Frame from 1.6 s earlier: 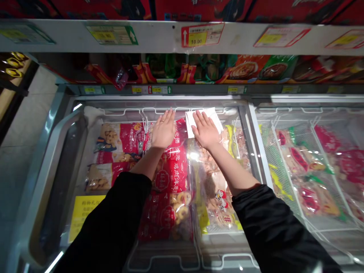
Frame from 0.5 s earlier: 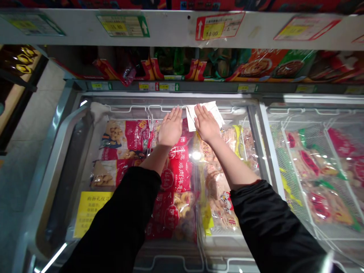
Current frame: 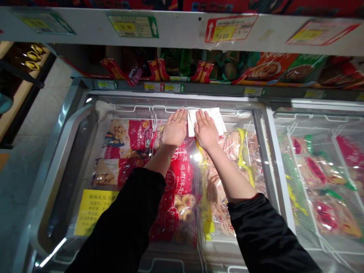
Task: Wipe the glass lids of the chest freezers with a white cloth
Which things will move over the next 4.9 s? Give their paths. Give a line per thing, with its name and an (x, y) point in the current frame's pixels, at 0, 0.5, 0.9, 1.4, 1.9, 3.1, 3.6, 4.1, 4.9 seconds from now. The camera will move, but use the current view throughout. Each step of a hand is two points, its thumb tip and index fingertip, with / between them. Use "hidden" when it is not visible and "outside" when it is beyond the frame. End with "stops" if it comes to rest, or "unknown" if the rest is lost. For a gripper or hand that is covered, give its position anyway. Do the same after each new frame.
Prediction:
white cloth: (206, 122) (209, 126) (205, 118) (204, 124) (204, 122) (200, 113) (193, 121) (193, 125) (181, 121)
left hand: (184, 123)/(187, 110) (184, 123)/(186, 110) (184, 123)/(187, 111) (183, 122)/(185, 111) (163, 126)/(166, 113) (163, 126)/(165, 113) (163, 126)/(166, 114) (163, 126)/(166, 113) (160, 124)/(163, 111)
right hand: (195, 124)/(196, 112) (199, 128)/(200, 114) (192, 121)/(194, 108) (191, 128)/(194, 115) (191, 124)/(197, 112) (190, 117)/(194, 105) (182, 125)/(184, 112) (184, 131)/(182, 118) (172, 126)/(172, 113)

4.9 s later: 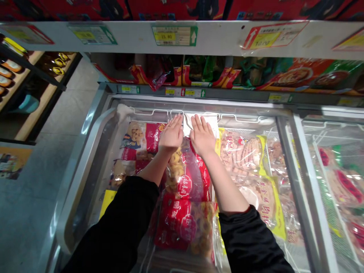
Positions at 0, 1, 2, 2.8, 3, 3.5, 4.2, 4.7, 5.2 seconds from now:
white cloth: (201, 126) (194, 118) (185, 126) (177, 125) (174, 119) (172, 126) (170, 122) (168, 115) (165, 121)
left hand: (180, 128)/(183, 116) (168, 127)/(175, 116) (164, 133)/(160, 118) (157, 132)/(163, 121) (153, 133)/(158, 121) (150, 131)/(152, 119) stops
right hand: (192, 131)/(192, 117) (186, 123)/(185, 111) (176, 132)/(177, 120) (167, 132)/(168, 119) (164, 125)/(164, 113) (164, 132)/(165, 120) (161, 129)/(163, 117) (160, 122)/(161, 110) (157, 128)/(155, 117)

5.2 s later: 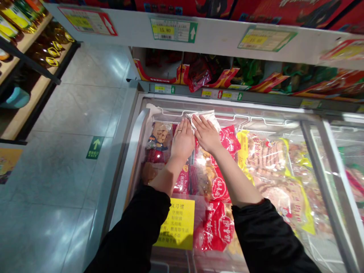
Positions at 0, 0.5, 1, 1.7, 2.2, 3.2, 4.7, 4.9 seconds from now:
white cloth: (202, 123) (207, 122) (200, 115) (198, 121) (194, 128) (183, 113) (166, 109) (163, 115)
left hand: (189, 133)/(190, 120) (189, 132)/(189, 121) (185, 133)/(185, 121) (179, 135)/(181, 122) (161, 138)/(167, 126) (149, 127)/(152, 113) (144, 125)/(146, 113) (145, 123)/(147, 113)
right hand: (195, 130)/(190, 118) (198, 128)/(195, 116) (193, 122)/(187, 110) (189, 125)/(184, 114) (183, 133)/(183, 119) (172, 118)/(172, 107) (158, 113)/(158, 104) (155, 119)/(156, 111)

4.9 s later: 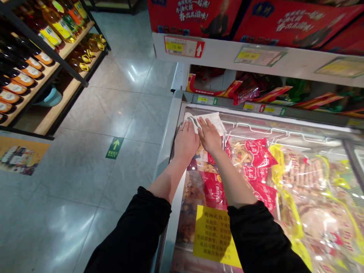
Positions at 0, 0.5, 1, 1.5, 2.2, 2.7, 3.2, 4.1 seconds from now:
white cloth: (205, 124) (203, 122) (205, 121) (205, 128) (210, 131) (211, 134) (213, 137) (229, 141)
left hand: (192, 132)/(193, 122) (191, 132)/(192, 122) (191, 133)/(193, 122) (191, 133)/(194, 123) (191, 135)/(196, 126) (193, 148)/(197, 130) (194, 150)/(199, 133) (193, 151)/(198, 134)
right hand: (198, 128)/(196, 120) (196, 125)/(193, 117) (197, 125)/(195, 115) (198, 134)/(195, 124) (200, 139)/(197, 127) (204, 141)/(199, 130) (202, 145)/(198, 133) (219, 148)/(215, 134)

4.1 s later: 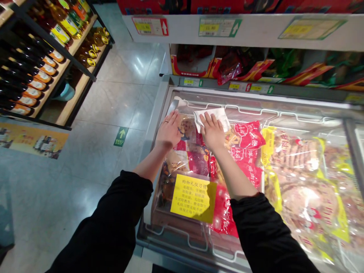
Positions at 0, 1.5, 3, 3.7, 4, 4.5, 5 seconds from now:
white cloth: (212, 121) (206, 122) (220, 122) (222, 123) (228, 119) (226, 118) (229, 122)
left hand: (177, 129)/(182, 113) (174, 129)/(181, 115) (174, 129)/(180, 114) (178, 127)/(180, 114) (188, 133)/(190, 119) (207, 132)/(205, 119) (207, 132)/(204, 119)
right hand: (202, 126)/(199, 115) (196, 129)/(191, 119) (209, 129)/(207, 117) (211, 130)/(209, 118) (217, 126)/(215, 114) stops

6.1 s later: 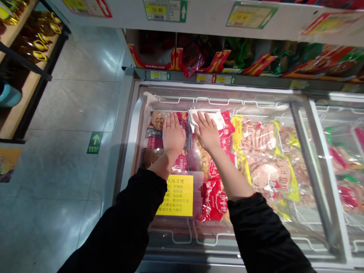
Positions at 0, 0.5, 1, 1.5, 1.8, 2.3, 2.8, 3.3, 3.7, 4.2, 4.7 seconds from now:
white cloth: (206, 121) (215, 122) (223, 121) (221, 115) (217, 124) (225, 125) (233, 123) (234, 119) (229, 120) (239, 125) (243, 121)
left hand: (180, 127)/(175, 114) (180, 127)/(175, 113) (179, 127)/(175, 113) (180, 127)/(175, 114) (180, 127)/(175, 113) (180, 127)/(176, 113) (180, 127)/(175, 113) (183, 128)/(185, 112) (204, 134)/(209, 117) (217, 132)/(212, 119) (215, 132)/(211, 119)
right hand: (197, 126)/(194, 115) (204, 130)/(203, 117) (212, 126)/(211, 114) (211, 122)/(210, 110) (206, 130)/(205, 116) (214, 131)/(213, 119) (221, 127)/(220, 115) (222, 126)/(219, 114) (219, 129)/(213, 118) (229, 133)/(225, 121) (233, 129)/(229, 117)

